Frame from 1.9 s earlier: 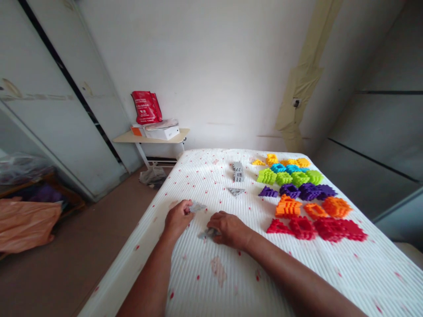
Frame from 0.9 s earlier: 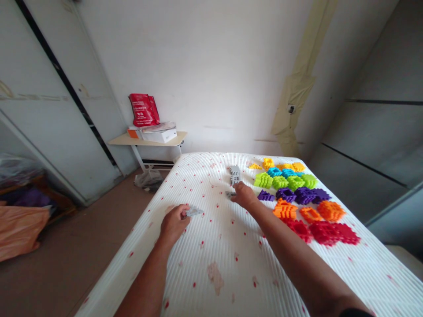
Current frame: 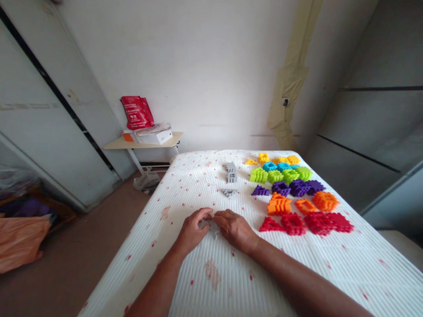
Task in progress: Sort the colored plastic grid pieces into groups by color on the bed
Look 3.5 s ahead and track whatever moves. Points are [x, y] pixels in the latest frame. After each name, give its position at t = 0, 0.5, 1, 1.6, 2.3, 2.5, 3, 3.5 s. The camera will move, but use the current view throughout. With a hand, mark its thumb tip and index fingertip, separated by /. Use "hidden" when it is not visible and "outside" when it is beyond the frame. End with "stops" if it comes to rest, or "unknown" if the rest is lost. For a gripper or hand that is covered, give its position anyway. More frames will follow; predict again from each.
gray triangular grid piece: [211, 226] [217, 226] [217, 231] [226, 191] stops
left hand: [205, 227]/[212, 211] [197, 214]/[199, 207] [196, 214]/[199, 210] stops
right hand: [221, 224]/[212, 222] [229, 228]/[225, 230] [227, 235]/[217, 227] [230, 197]/[229, 193] [227, 199]/[227, 189] [227, 198]/[228, 190] stops

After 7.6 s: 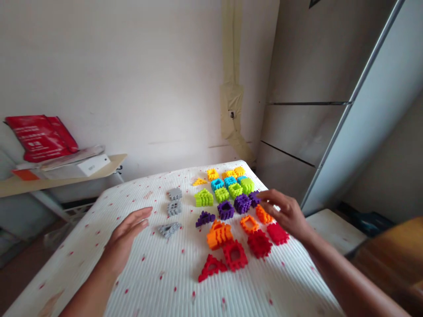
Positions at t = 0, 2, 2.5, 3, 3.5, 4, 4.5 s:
bunch of multicolored plastic grid pieces: [231, 212] [213, 228] [205, 232] [203, 246] [211, 248] [213, 250] [211, 252]
left hand: [148, 222]/[151, 214] [192, 180]/[193, 176] [179, 187]/[178, 178] [167, 226]/[180, 216] [152, 252]/[159, 241] [178, 267]/[173, 225] [184, 253]/[176, 217]
right hand: [262, 207]/[256, 204] [200, 182]/[198, 182] [188, 189]/[188, 184] [201, 203]/[199, 196] [255, 196]/[259, 193] [226, 200]/[230, 198] [209, 208]/[213, 203]

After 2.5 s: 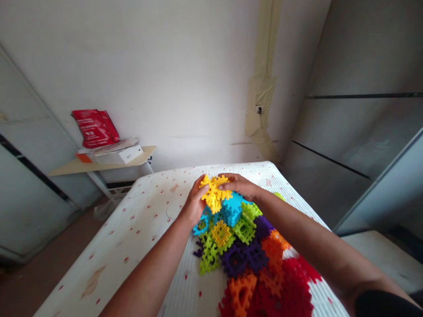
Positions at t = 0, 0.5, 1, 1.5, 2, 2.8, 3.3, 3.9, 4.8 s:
bunch of multicolored plastic grid pieces: [238, 242] [238, 260] [239, 257] [239, 258] [239, 262] [234, 273] [232, 285] [237, 277] [225, 279]
left hand: [209, 187]/[207, 176] [199, 228]/[211, 219] [181, 249]/[186, 237] [204, 269]/[199, 223] [211, 256]/[203, 215] [203, 234]/[197, 202] unknown
right hand: [220, 190]/[217, 183] [235, 209]/[231, 199] [290, 206]/[293, 202] [254, 205]/[258, 202] [237, 212]/[240, 205] [218, 205]/[215, 197] [232, 233]/[226, 205] outside/[315, 284] [237, 253]/[236, 222]

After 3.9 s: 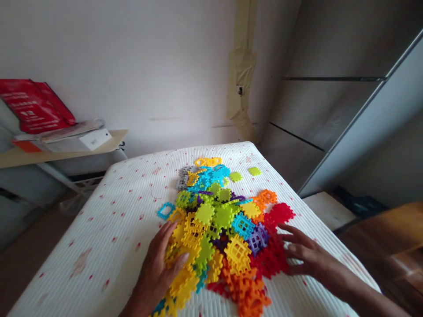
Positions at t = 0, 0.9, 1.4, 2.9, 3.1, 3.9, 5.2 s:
bunch of multicolored plastic grid pieces: [221, 233] [214, 235] [209, 235] [212, 223] [210, 223] [210, 232] [211, 234]
left hand: [179, 252]/[173, 226] [199, 232]/[185, 201] [179, 226]/[174, 194] [198, 172]/[194, 168] [202, 173]/[201, 167] [204, 199]/[209, 197] unknown
right hand: [292, 242]/[278, 227] [221, 214]/[219, 192] [194, 209]/[193, 174] [217, 186]/[220, 171] [207, 187]/[210, 171] [222, 196]/[223, 187] [191, 180]/[196, 175]

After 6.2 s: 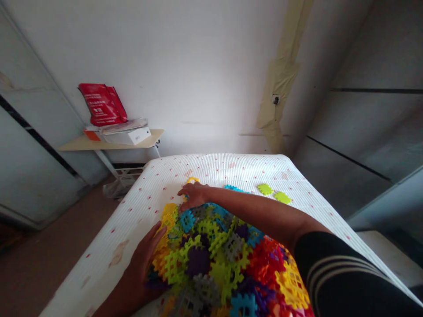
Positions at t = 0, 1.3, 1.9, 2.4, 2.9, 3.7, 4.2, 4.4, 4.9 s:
bunch of multicolored plastic grid pieces: [225, 255] [208, 256] [195, 253] [195, 275] [197, 273] [189, 250] [191, 262] [193, 258] [194, 252]
lime green square piece: hidden hidden hidden hidden hidden [219, 310] [184, 212] [189, 238] [189, 238]
left hand: [171, 275]/[164, 231] [176, 196]/[178, 187] [174, 192]/[176, 186] [131, 204]/[138, 200] outside [208, 301]/[221, 282] [187, 215]/[185, 193] [177, 212]/[181, 196] [124, 244]/[127, 230]
right hand: [179, 214]/[177, 196] [234, 187]/[231, 185] [206, 179]/[206, 180] [251, 188]/[248, 184] outside [231, 289]/[227, 252] [199, 205]/[202, 186] [207, 199]/[210, 182] [252, 264]/[250, 222]

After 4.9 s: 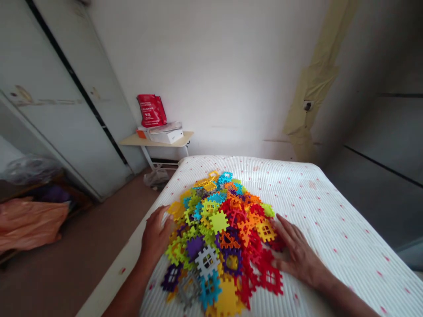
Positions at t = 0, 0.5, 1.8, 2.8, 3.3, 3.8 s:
bunch of multicolored plastic grid pieces: [219, 236] [221, 234] [220, 222] [218, 215] stops
left hand: [172, 215]/[173, 207] [184, 224]/[182, 213] [211, 283]/[206, 237] [153, 212]/[155, 211] [171, 201]/[170, 196] [168, 202]/[169, 196]
right hand: [271, 256]/[272, 219] [253, 229]/[253, 207] [246, 270]/[245, 223] unknown

